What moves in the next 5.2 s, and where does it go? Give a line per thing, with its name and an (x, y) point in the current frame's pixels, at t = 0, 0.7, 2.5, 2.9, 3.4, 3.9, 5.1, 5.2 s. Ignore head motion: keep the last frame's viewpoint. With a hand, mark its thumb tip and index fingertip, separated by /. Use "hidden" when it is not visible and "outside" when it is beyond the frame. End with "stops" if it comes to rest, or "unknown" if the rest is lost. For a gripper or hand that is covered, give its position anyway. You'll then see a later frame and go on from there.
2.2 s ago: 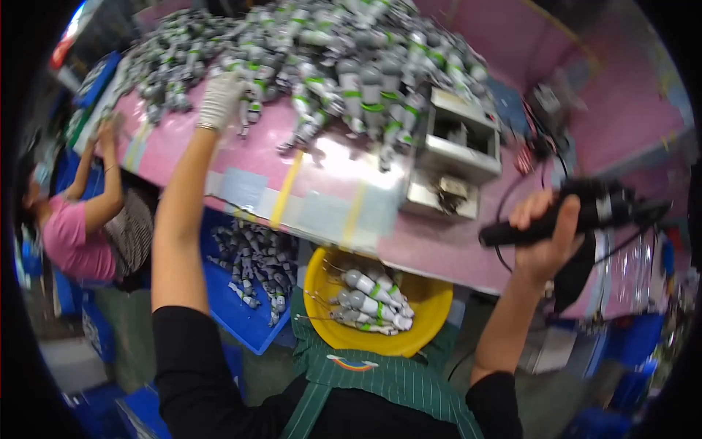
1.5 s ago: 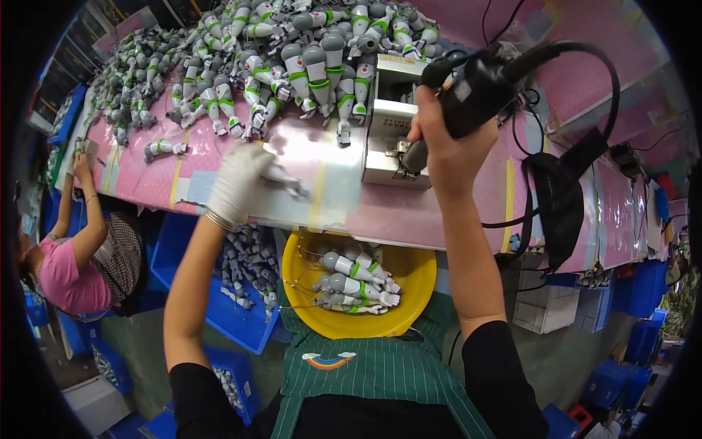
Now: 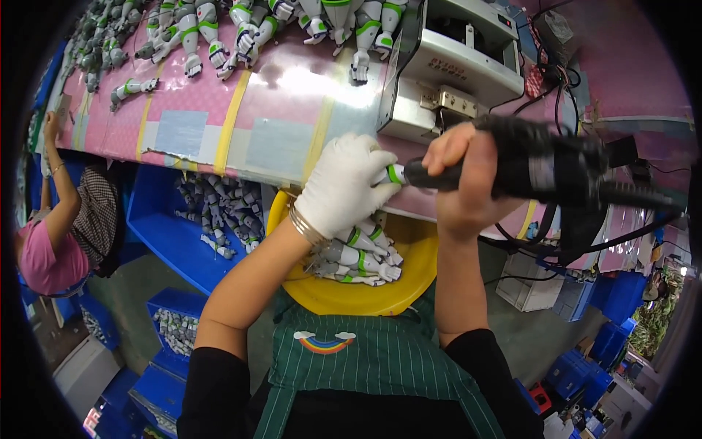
black electric screwdriver: (521, 170) (602, 140) (544, 164) (636, 145) (657, 142) (570, 119) (517, 168) (514, 162)
white and green toy arm: (133, 89) hidden (392, 182) (395, 185) (397, 183) (399, 183) (395, 181) (396, 178)
left hand: (388, 183)/(392, 160) (141, 89)/(139, 67) (389, 194)/(392, 167) (386, 195)/(390, 170) (388, 192)/(392, 170) (388, 191)/(393, 167) (391, 190)/(393, 170) (391, 185)/(394, 165)
right hand: (475, 129)/(485, 120) (589, 105)/(564, 110) (501, 134)/(505, 115) (673, 140)/(631, 92) (667, 109)/(620, 92) (535, 83)/(526, 84) (472, 133)/(477, 126) (472, 121)/(466, 131)

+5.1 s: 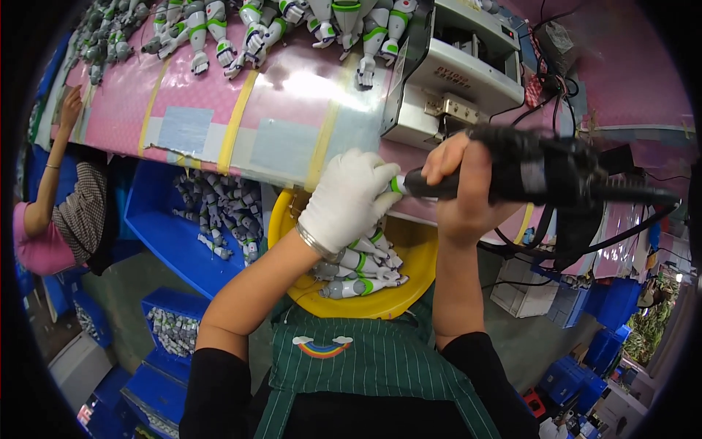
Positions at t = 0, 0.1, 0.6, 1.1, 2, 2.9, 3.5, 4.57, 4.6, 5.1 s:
black electric screwdriver: (516, 173) (513, 167) (604, 155) (559, 99) (510, 149) (501, 155) (602, 422) (626, 154) (618, 142) (599, 133)
white and green toy arm: (197, 35) (197, 35) (197, 35) (204, 59) (400, 188) (400, 186) hidden hidden hidden hidden
left hand: (392, 193)/(394, 174) (392, 189)/(395, 170) (268, 87)/(277, 56) (201, 59)/(209, 49) (389, 198)/(397, 174) (393, 194)/(397, 173) (228, 22)/outside (350, 195)/(355, 168) (355, 197)/(359, 172) unknown
right hand: (475, 140)/(478, 133) (475, 128)/(469, 137) (585, 122)/(570, 111) (525, 59)/(519, 61) (472, 122)/(471, 119) (469, 131)/(467, 134) unknown

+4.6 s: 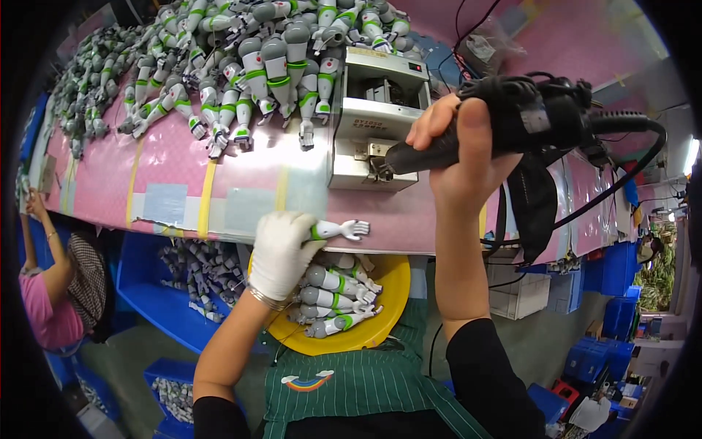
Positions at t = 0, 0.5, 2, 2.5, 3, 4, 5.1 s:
black electric screwdriver: (502, 126) (489, 126) (429, 192) (477, 187) (488, 190) (537, 259) (518, 187)
white and green toy arm: (320, 230) hidden (351, 223) (354, 271) hidden hidden hidden
right hand: (478, 107)/(462, 104) (449, 99)/(443, 99) (374, 179)/(392, 167) (447, 163)/(436, 173) (479, 169)/(470, 152) (544, 236)/(520, 229) (515, 168)/(509, 152)

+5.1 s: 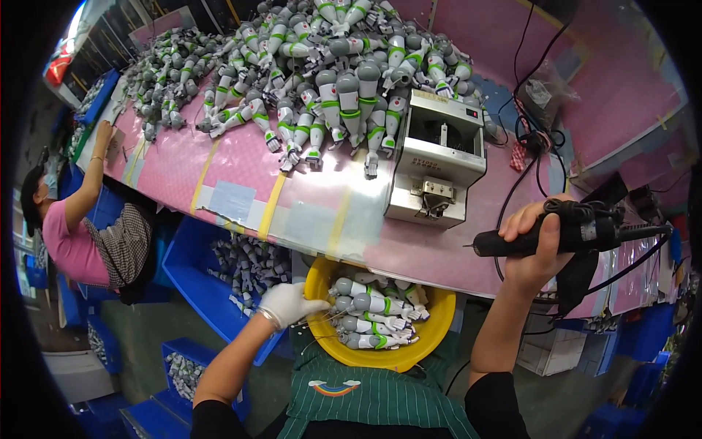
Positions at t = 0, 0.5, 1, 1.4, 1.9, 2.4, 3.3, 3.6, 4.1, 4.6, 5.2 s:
black electric screwdriver: (554, 234) (554, 204) (510, 162) (496, 201) (478, 225) (473, 231) (527, 168) (499, 150) (515, 196) (517, 211) (484, 216)
white and green toy arm: (349, 108) (367, 127) (359, 238) (398, 253) (402, 250) (397, 247) hidden hidden hidden hidden hidden
white and green toy arm: hidden hidden hidden hidden hidden hidden (299, 134) (297, 139) (378, 254) (391, 248) (401, 249)
left hand: (317, 300)/(306, 289) (357, 118)/(358, 113) (336, 245)/(347, 222) (390, 267)/(395, 245) (395, 265)/(399, 241) (397, 265)/(400, 235) (288, 135)/(295, 121) (284, 139)/(295, 127) (366, 230)/(376, 204) (382, 260)/(385, 236) (393, 263)/(394, 238)
right hand: (552, 215)/(549, 200) (553, 182)/(546, 150) (472, 140)/(478, 134) (459, 183)/(466, 177) (439, 209)/(450, 199) (450, 223)/(456, 200) (500, 140)/(494, 147) (454, 134)/(458, 131) (495, 167)/(487, 171) (499, 193)/(492, 190) (451, 201)/(457, 188)

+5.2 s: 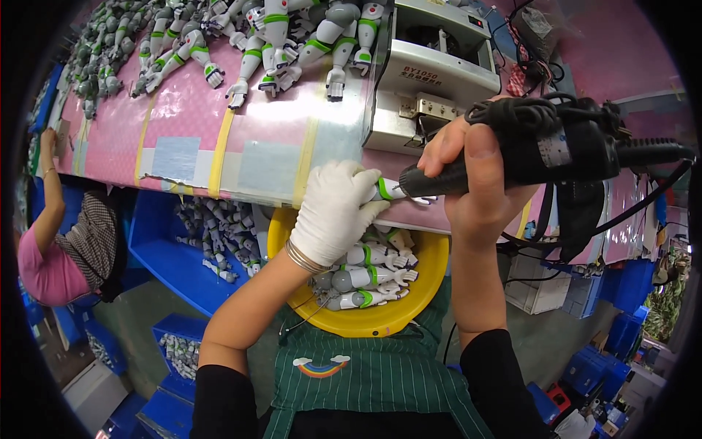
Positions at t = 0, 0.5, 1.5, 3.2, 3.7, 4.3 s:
black electric screwdriver: (518, 154) (498, 171) (587, 131) (491, 169) (478, 147) (541, 82)
left hand: (378, 207)/(378, 176) (382, 202)/(379, 177) (298, 136)/(297, 113) (381, 205)/(370, 182) (380, 206)/(372, 181) (303, 116)/(316, 101)
right hand: (472, 128)/(475, 111) (464, 158)/(473, 120) (567, 94)/(548, 89) (438, 153)/(454, 123) (445, 122)/(442, 129) (491, 44)/(492, 39)

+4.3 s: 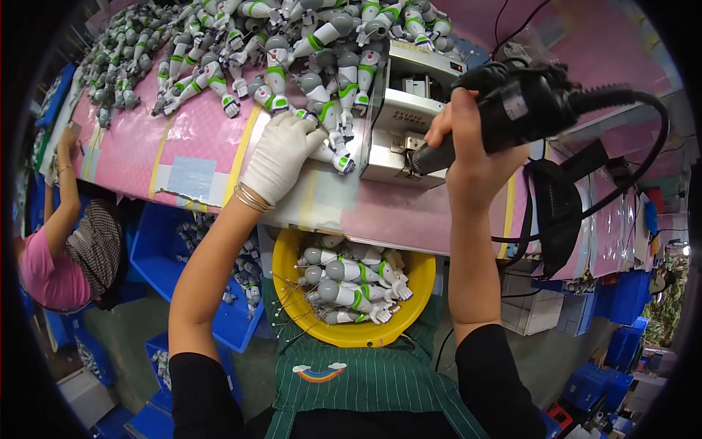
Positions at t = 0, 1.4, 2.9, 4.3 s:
black electric screwdriver: (499, 119) (465, 180) (495, 116) (459, 186)
white and green toy arm: (320, 148) (375, 211) (347, 322) (347, 322)
white and green toy arm: (325, 109) (325, 109) (325, 156) (374, 213)
left hand: (309, 150)/(321, 137) (364, 230)/(368, 200) (319, 143)/(326, 133) (373, 224)/(371, 204)
right hand: (459, 92)/(460, 88) (416, 171)/(433, 153) (450, 95)/(453, 89) (412, 171)/(426, 158)

